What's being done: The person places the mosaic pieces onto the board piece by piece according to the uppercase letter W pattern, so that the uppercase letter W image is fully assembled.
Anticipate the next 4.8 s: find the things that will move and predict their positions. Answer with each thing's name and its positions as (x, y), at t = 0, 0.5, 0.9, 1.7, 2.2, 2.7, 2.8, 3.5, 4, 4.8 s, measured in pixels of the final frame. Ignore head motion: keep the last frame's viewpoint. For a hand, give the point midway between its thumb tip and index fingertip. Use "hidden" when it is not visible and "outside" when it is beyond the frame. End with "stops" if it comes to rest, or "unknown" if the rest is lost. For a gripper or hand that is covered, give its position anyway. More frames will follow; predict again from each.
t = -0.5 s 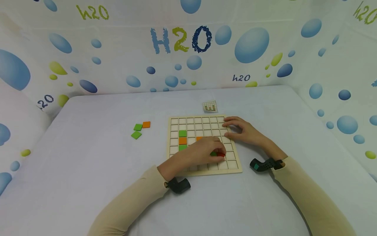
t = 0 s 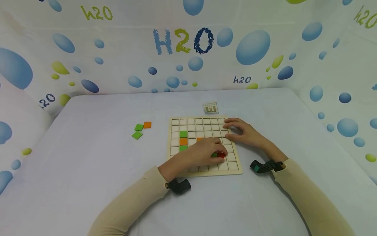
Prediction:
left hand: (221, 158) (218, 154) (214, 149) (196, 133) (179, 125) (167, 122) (165, 122) (152, 121) (145, 122) (145, 123)

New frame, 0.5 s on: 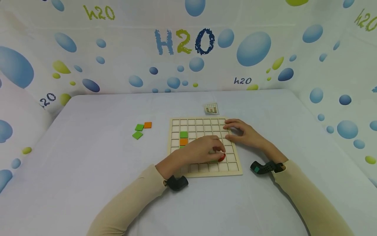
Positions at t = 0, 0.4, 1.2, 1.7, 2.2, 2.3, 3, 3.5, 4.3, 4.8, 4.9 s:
left hand: (218, 155) (215, 149) (197, 134) (180, 125) (167, 122) (166, 122) (152, 121) (145, 122) stops

